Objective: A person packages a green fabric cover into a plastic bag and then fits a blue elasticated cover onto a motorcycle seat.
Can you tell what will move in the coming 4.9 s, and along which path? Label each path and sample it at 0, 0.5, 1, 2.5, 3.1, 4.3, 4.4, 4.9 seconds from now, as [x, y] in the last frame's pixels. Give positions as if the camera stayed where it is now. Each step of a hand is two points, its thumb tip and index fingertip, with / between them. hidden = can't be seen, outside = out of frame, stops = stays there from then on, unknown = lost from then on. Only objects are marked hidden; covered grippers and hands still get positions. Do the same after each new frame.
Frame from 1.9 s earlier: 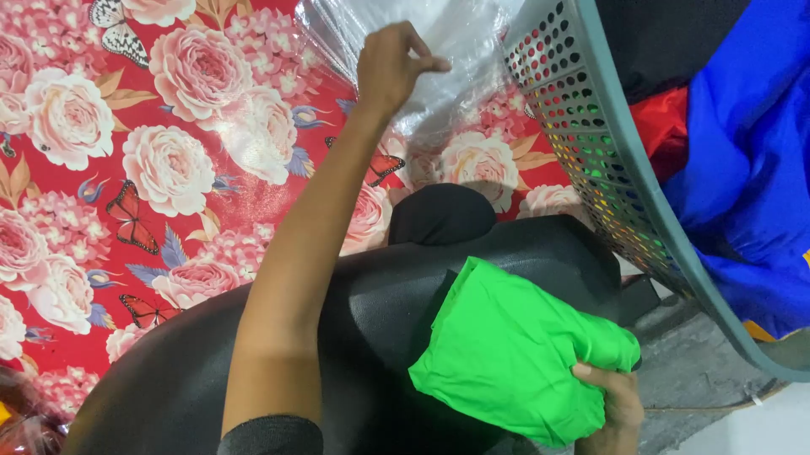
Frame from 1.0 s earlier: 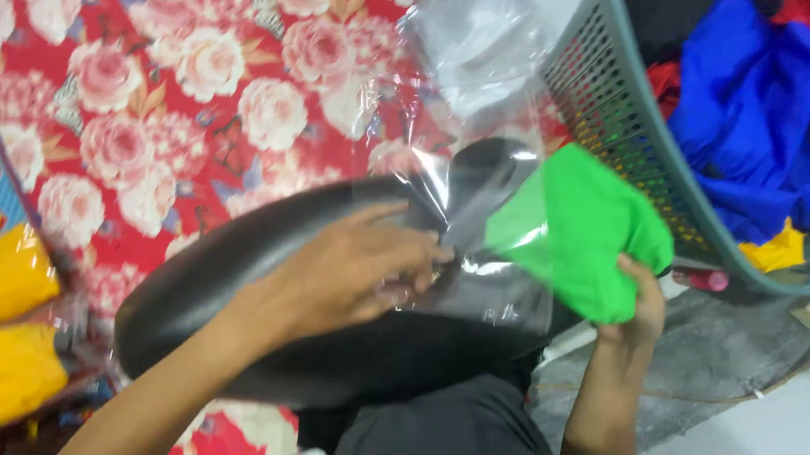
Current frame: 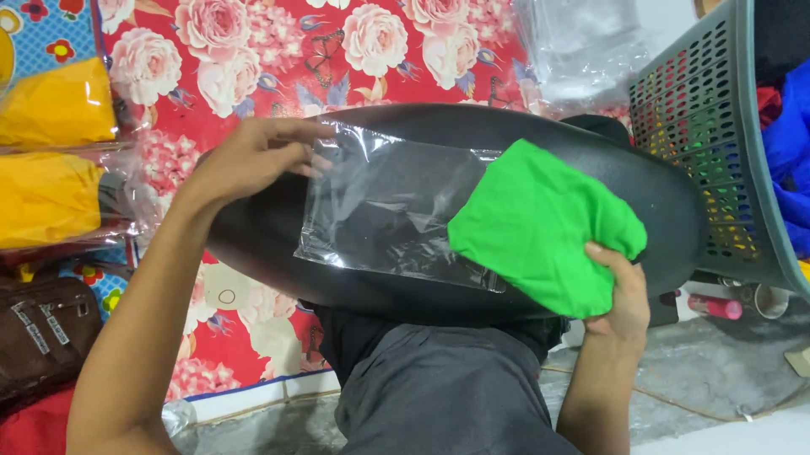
green fabric cover: [547, 227] [489, 236] [482, 234] [532, 238] [636, 228] [580, 226] [580, 225] [541, 241]
clear plastic bag: [402, 209] [398, 186] [399, 186] [393, 204] [412, 183] [412, 210] [414, 214] [378, 249]
left hand: [310, 156]/[331, 133] [341, 173]/[363, 109] [320, 218]/[330, 172] [299, 200]/[310, 172] [435, 188]/[424, 170] [445, 210]/[442, 211] [439, 218]/[435, 218] [401, 277]/[403, 283]
right hand: [590, 248]/[601, 223] [529, 244]/[540, 230] [524, 252]/[528, 232] [572, 250]/[582, 243] [679, 261]/[684, 243] [629, 253]/[648, 230] [628, 253]/[648, 228] [592, 265]/[609, 233]

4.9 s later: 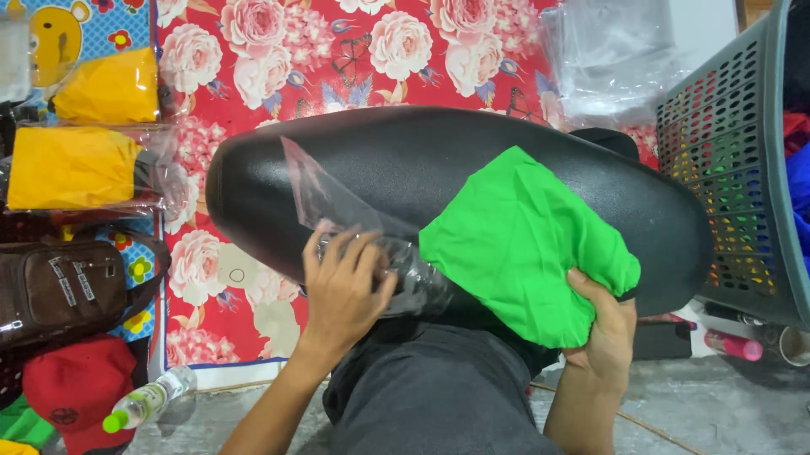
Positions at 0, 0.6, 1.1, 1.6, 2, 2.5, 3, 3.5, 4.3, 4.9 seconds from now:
green fabric cover: [526, 245] [503, 244] [562, 234] [607, 239] [609, 236] [593, 237] [564, 243] [603, 248] [498, 276] [498, 274]
clear plastic bag: [361, 234] [331, 240] [182, 174] [361, 171] [208, 121] [179, 63] [369, 164] [412, 166] [413, 157] [408, 157]
left hand: [381, 264]/[380, 268] [338, 281]/[317, 297] [187, 227]/[165, 234] [342, 177]/[342, 170] [151, 76]/[164, 92] [194, 101]/[197, 83] [410, 221]/[420, 197] [455, 227]/[468, 178] [434, 208]/[449, 185] [412, 210]/[434, 198]
right hand: [573, 273]/[596, 243] [549, 269]/[567, 242] [605, 269]/[629, 241] [649, 277]/[672, 253] [650, 274]/[663, 252] [634, 272]/[663, 245] [607, 272]/[630, 249] [644, 277]/[668, 256] [537, 287]/[545, 257] [540, 284]/[541, 255]

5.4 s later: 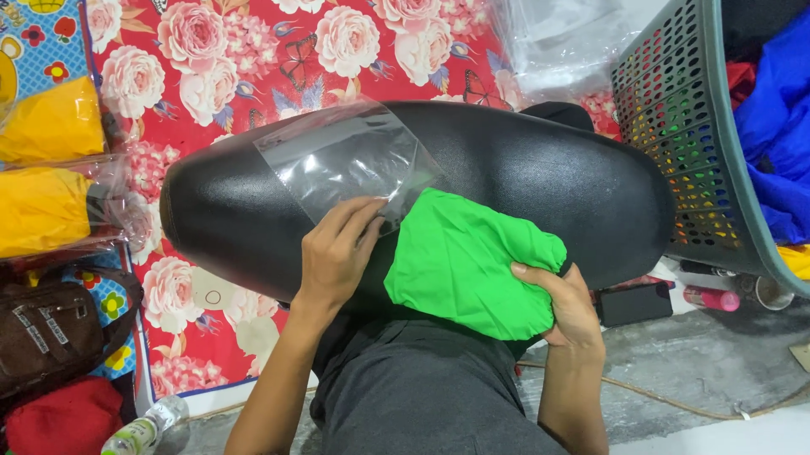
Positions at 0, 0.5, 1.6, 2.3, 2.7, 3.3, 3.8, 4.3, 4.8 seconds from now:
green fabric cover: [473, 263] [456, 258] [451, 238] [428, 226] [428, 220] [423, 212] [415, 198] [405, 182] [412, 177]
clear plastic bag: [349, 168] [352, 166] [353, 166] [365, 180] [366, 180] [386, 180] [397, 187] [409, 192] [418, 194]
left hand: [378, 217]/[381, 206] [377, 223]/[403, 205] [392, 245]/[417, 225] [426, 287]/[458, 266] [432, 249]/[411, 206] [466, 265]/[479, 238] [481, 283]/[497, 255] [495, 286]/[503, 256] [495, 298]/[507, 264]
right hand: [518, 270]/[519, 238] [492, 260]/[499, 237] [476, 246]/[487, 251] [456, 245]/[461, 232] [454, 238]/[464, 222] [463, 242]/[465, 224] [463, 225]/[452, 227] [451, 193]/[447, 185] [457, 193]/[458, 181]

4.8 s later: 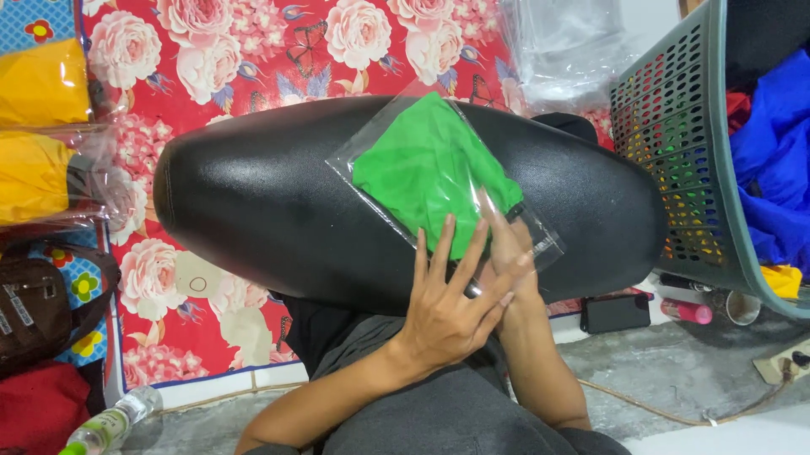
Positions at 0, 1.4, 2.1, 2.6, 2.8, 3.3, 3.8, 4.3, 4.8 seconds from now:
green fabric cover: [433, 171] [419, 162] [419, 159] stops
left hand: [511, 296]/[527, 263] [449, 237]/[459, 201] [448, 257]/[470, 240] [450, 252]/[463, 235] [485, 223]/[498, 177] [498, 233]/[514, 174] [504, 236]/[519, 175] [499, 243]/[522, 191] [492, 237]/[498, 193]
right hand: [479, 190]/[476, 179] [469, 185]/[464, 172] [491, 185]/[475, 175] [485, 207]/[474, 201] [493, 214]/[484, 196] [490, 223]/[498, 203] [495, 216]/[497, 203] [544, 263]/[528, 247] [463, 194]/[456, 178]

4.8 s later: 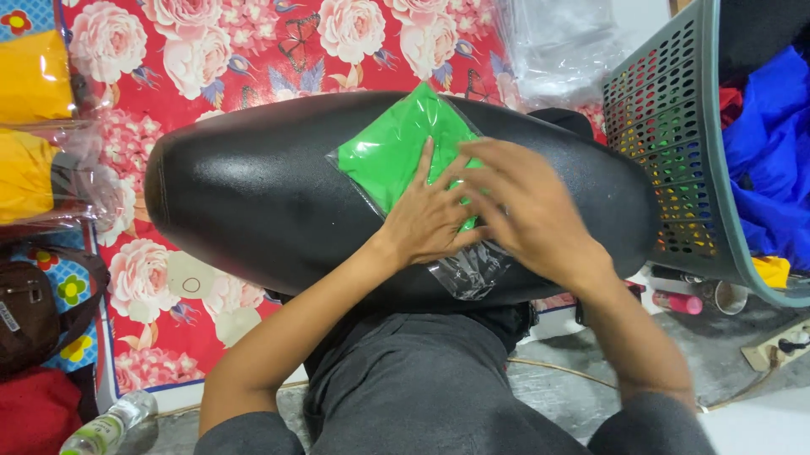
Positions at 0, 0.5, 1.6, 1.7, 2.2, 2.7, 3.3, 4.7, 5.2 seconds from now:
green fabric cover: [415, 155] [413, 154] [404, 161] [402, 160] [412, 158] [422, 158] [420, 158] [350, 137] [74, 5]
clear plastic bag: [430, 187] [428, 187] [429, 193] [428, 192] [435, 191] [444, 189] [451, 189] [376, 168] [128, 40]
left hand: [494, 235]/[500, 191] [486, 236]/[487, 195] [500, 237]/[500, 205] [500, 233]/[503, 202] [501, 231]/[484, 204] [515, 230]/[479, 205] [505, 235]/[525, 186] [366, 189]/[373, 177] [152, 74]/[166, 68]
right hand: [469, 192]/[462, 176] [401, 212]/[374, 179] [392, 177]/[381, 123] [398, 171]/[389, 124] [405, 188]/[378, 174] [420, 192]/[391, 174] [522, 147]/[519, 141] [429, 164]/[452, 150] [353, 41]/[358, 47]

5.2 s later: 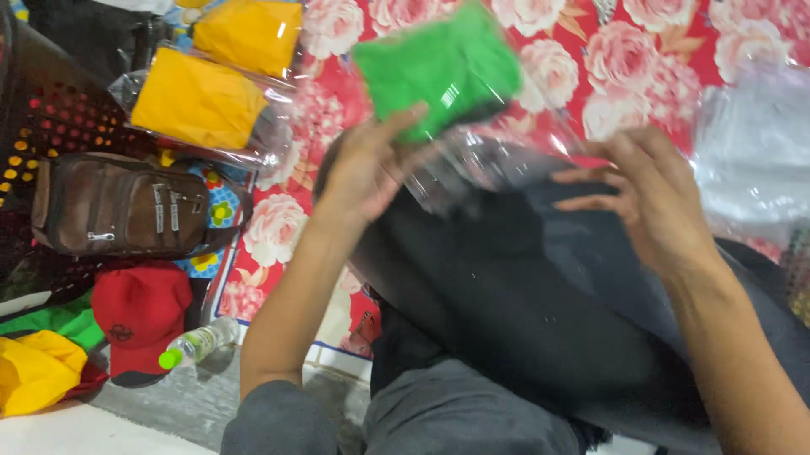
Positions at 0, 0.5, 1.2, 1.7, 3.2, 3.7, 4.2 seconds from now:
green fabric cover: [438, 73] outside [247, 26] [307, 31] [248, 35] stops
clear plastic bag: [456, 107] [246, 5] [262, 36] [315, 44] [261, 40] stops
left hand: [419, 112]/[423, 104] [252, 5]/[252, 11] [252, 29]/[253, 35] [304, 24]/[308, 30] [637, 192]/[591, 172] [623, 197]/[584, 177] [624, 186]/[580, 182]
right hand: [609, 143]/[606, 146] [649, 178]/[674, 170] [624, 190]/[652, 180] [624, 185]/[637, 176] unknown

